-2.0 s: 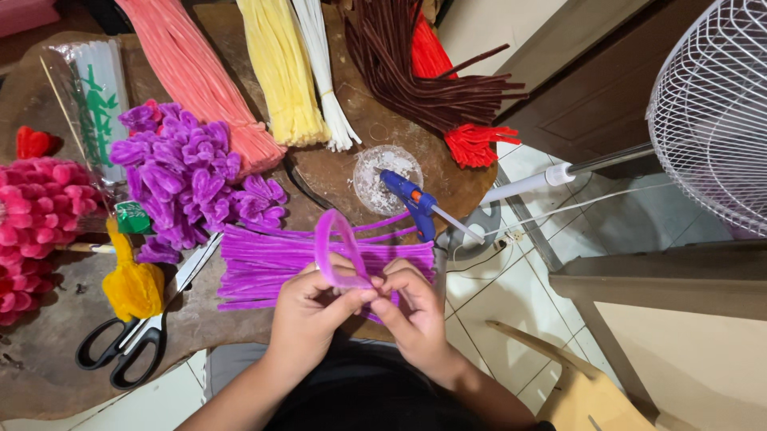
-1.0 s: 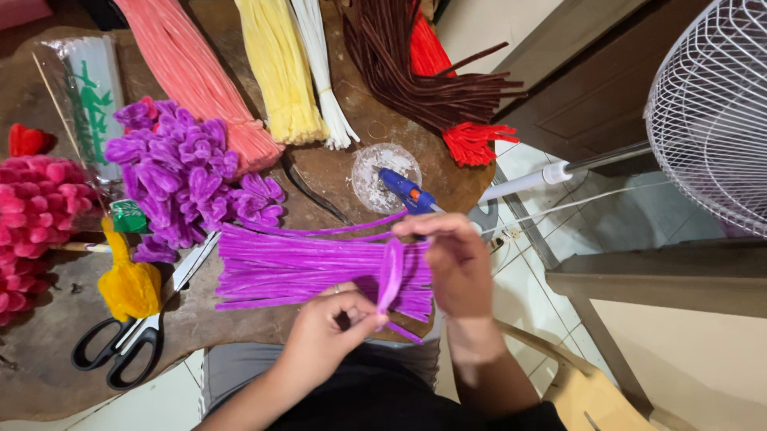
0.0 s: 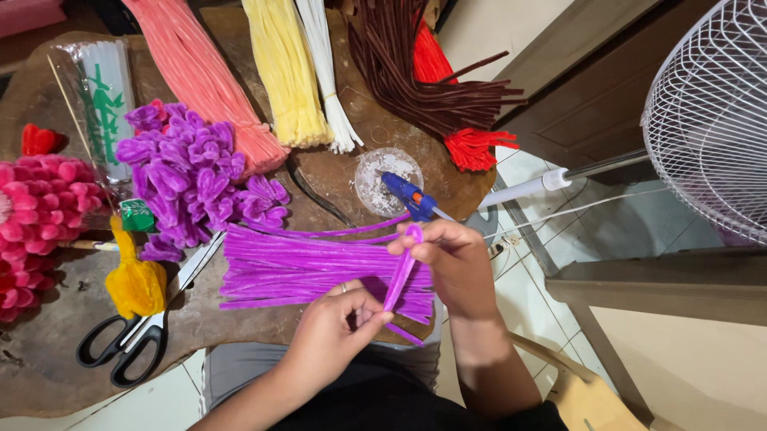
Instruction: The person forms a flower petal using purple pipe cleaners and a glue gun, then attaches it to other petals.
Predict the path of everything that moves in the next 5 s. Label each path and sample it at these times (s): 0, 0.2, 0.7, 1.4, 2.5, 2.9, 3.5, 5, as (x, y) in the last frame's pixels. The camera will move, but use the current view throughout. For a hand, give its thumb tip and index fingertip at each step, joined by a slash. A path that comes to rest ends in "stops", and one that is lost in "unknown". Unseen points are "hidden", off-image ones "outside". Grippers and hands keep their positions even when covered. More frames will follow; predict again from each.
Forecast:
purple pipe cleaner petal: (401, 271) (401, 270) (399, 269) (397, 276) (372, 276) (355, 289) (358, 311) (374, 347)
left hand: (390, 316)/(379, 322) (388, 316)/(378, 321) (389, 315)/(379, 321) (387, 315)/(377, 322) (348, 271)/(365, 285) (343, 259)/(364, 250) (358, 298)/(379, 287) (387, 320)/(404, 337)
right hand: (410, 246)/(408, 244) (411, 243)/(412, 245) (413, 236)/(420, 233) (410, 239)/(409, 238) (385, 310)/(385, 296) (360, 345)/(357, 329) (412, 271)/(419, 271) (383, 292)/(381, 288)

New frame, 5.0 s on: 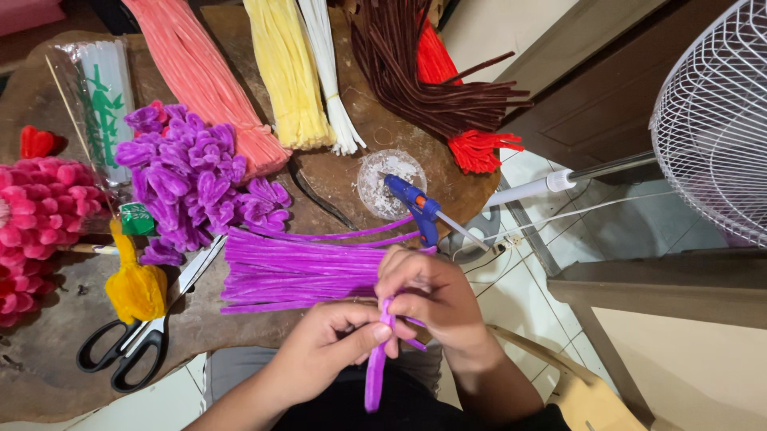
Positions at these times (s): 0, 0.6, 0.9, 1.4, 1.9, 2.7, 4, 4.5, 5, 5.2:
purple pipe cleaner petal: (378, 357) (376, 363) (374, 351) (349, 312) (356, 330) (359, 329) (377, 345) (375, 344) (367, 335) (365, 332)
blue hot glue gun: (415, 201) (415, 201) (415, 201) (415, 201) (415, 201) (462, 199) (487, 291) (488, 287) (467, 230) (426, 201)
left hand: (390, 328)/(407, 345) (384, 327)/(404, 336) (389, 328)/(396, 344) (349, 283)/(368, 276) (353, 288)/(379, 291) (360, 290)/(382, 291) (385, 310)/(409, 313) (382, 310)/(405, 311) (371, 302)/(395, 302) (368, 299)/(391, 299)
right hand: (387, 302)/(385, 298) (383, 296)/(384, 299) (405, 241)/(398, 254) (412, 275)/(423, 281) (443, 241)/(444, 249) (470, 208)/(459, 196) (494, 297)/(491, 258) (492, 295)/(492, 257) (457, 238)/(470, 220) (423, 207)/(436, 197)

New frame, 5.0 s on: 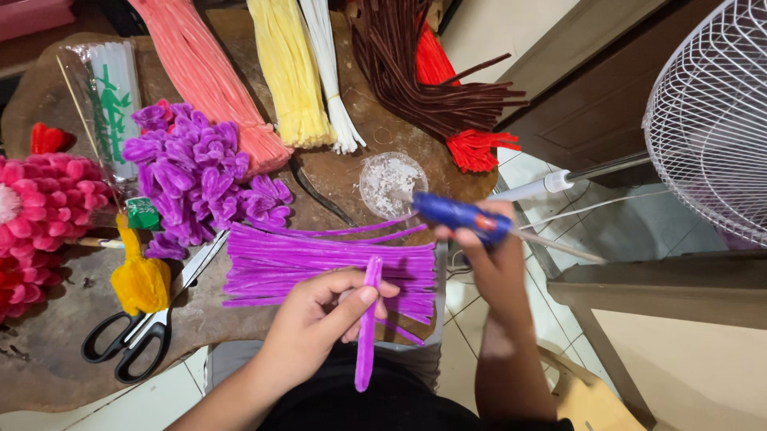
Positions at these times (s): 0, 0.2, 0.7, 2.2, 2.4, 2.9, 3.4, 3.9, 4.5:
purple pipe cleaner petal: (368, 323) (366, 321) (362, 310) (381, 297) (382, 299) (383, 295) (378, 293) (375, 306) (377, 339)
blue hot glue gun: (465, 218) (426, 193) (416, 199) stops
left hand: (373, 292)/(395, 292) (370, 289)/(392, 289) (361, 275)/(384, 274) (374, 300)/(381, 293) (375, 299)/(383, 296) (374, 303)/(382, 305) (383, 310)/(371, 312) (386, 313)/(377, 310) (391, 318)/(395, 320)
right hand: (457, 232)/(469, 214) (423, 203)/(436, 193) (437, 233)/(445, 233) (378, 301)/(397, 292) (378, 299)/(386, 277) (378, 293)/(381, 281) (373, 295)/(380, 280) (377, 288)/(379, 285) (392, 305)/(390, 301)

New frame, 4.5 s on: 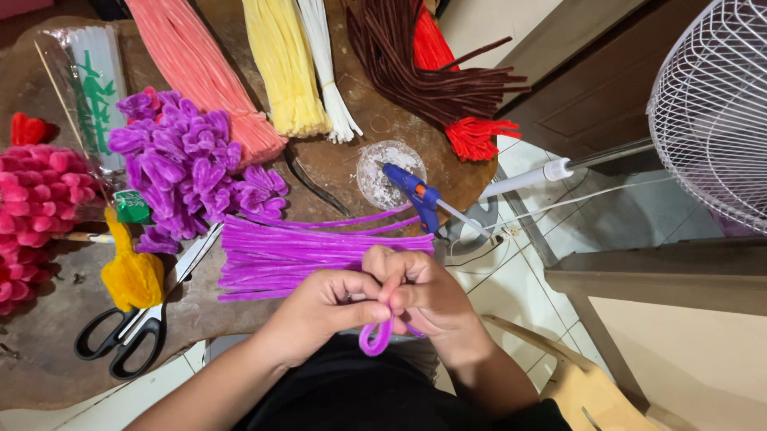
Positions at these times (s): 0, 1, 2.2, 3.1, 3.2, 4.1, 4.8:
purple pipe cleaner petal: (376, 333) (369, 336) (351, 278) (352, 277) (353, 278) (351, 277) (356, 269)
left hand: (390, 312)/(394, 314) (384, 306)/(393, 315) (349, 262)/(356, 262) (347, 262)/(352, 268) (346, 261)/(354, 265) (344, 262)/(347, 264) (346, 268)/(353, 248)
right hand: (391, 299)/(389, 295) (384, 292)/(375, 286) (356, 291)/(358, 266) (357, 295)/(352, 270) (357, 297)/(350, 266) (360, 301)/(360, 290) (369, 282)/(375, 271)

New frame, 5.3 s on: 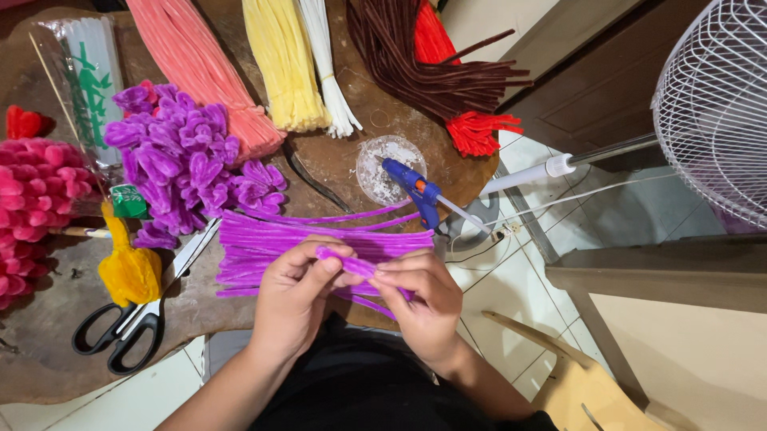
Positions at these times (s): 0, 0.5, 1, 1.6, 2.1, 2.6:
purple pipe cleaner petal: (355, 265) (342, 259) (350, 307) (371, 263) (392, 288) (392, 297)
blue hot glue gun: (413, 186) (413, 186) (412, 189) (495, 200) (512, 254) (511, 253)
left hand: (337, 261)/(343, 252) (327, 250)/(340, 235) (350, 292)/(367, 293) (366, 246)/(381, 232) (389, 272)/(391, 263) (391, 280)/(391, 271)
right hand: (372, 279)/(381, 273) (395, 286)/(395, 278) (407, 215)/(436, 181) (517, 211)/(503, 196) (534, 274)/(511, 243) (534, 272)/(514, 243)

